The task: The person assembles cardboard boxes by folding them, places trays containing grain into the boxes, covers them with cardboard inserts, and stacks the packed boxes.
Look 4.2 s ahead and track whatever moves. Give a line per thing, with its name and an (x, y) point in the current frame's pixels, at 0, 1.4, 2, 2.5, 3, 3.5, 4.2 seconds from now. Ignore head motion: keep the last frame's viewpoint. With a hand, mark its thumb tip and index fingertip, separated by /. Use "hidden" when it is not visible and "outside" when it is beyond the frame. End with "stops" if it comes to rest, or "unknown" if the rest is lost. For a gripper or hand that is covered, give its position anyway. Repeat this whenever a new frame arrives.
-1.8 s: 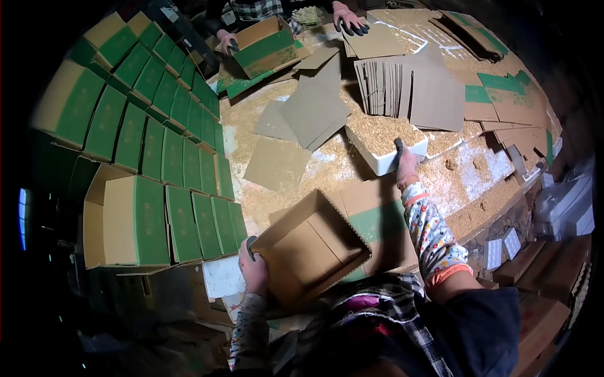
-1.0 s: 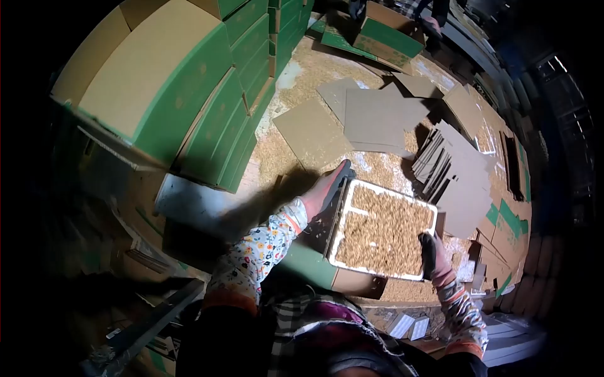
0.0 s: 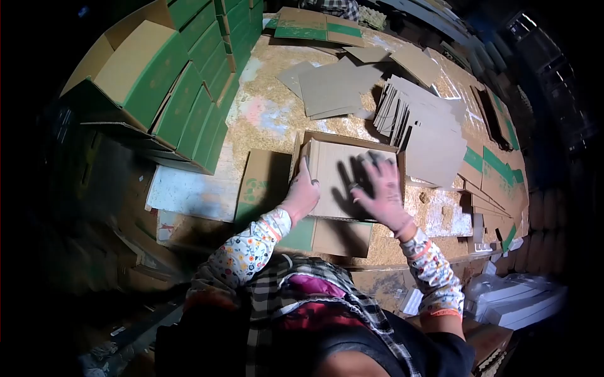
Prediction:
green and brown cardboard box: (347, 181) (108, 46) (123, 42) stops
tan cardboard insert sheet: (349, 179) (121, 0) hidden hidden hidden hidden hidden
green and brown cardboard box: (283, 205) (283, 205) (306, 202) (362, 198) (354, 202) (337, 208) (331, 189)
left hand: (317, 181)/(311, 157) (76, 114)/(79, 103) (255, 194)/(239, 190) (279, 146)/(268, 134) (340, 252)/(334, 225) (300, 204)/(282, 176) (296, 169)/(282, 146)
right hand: (365, 187)/(376, 158) (106, 27)/(134, 8) (369, 203)/(374, 204) (436, 181)/(445, 178) (373, 192)/(404, 175) (367, 241)/(384, 211) (392, 165)/(424, 165)

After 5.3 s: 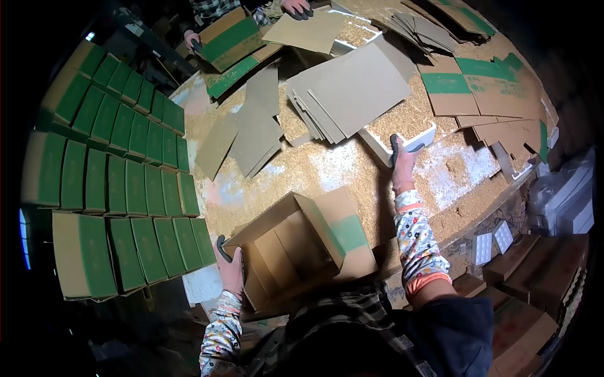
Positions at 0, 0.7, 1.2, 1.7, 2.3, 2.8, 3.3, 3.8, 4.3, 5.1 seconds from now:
green and brown cardboard box: (283, 251) (271, 252) (270, 256) (291, 247) (277, 253) (287, 250) (75, 146) (57, 252) stops
white foam tray of grain: (400, 127) (291, 218) (283, 246) (290, 247) hidden hidden hidden hidden hidden hidden
green and brown cardboard box: (342, 231) (342, 231) (342, 231) (342, 231) (342, 231) (342, 231) (342, 231) (342, 231) (342, 221) (366, 176)
left hand: (239, 249)/(223, 237) (221, 213)/(231, 206) (237, 234)/(235, 227) (246, 233)/(235, 221) (284, 277)/(279, 254) (261, 253)/(258, 250) (75, 316)/(72, 320) (97, 297)/(97, 293) (282, 253)/(273, 257) (317, 241)/(305, 237)
right hand: (398, 138)/(420, 142) (326, 253)/(324, 229) (311, 231)/(326, 192) (359, 86)/(371, 72) (294, 267)/(287, 237) (309, 244)/(318, 213) (162, 208)/(156, 175) (91, 246)/(110, 243) (386, 225)/(393, 204) (461, 175)/(461, 154)

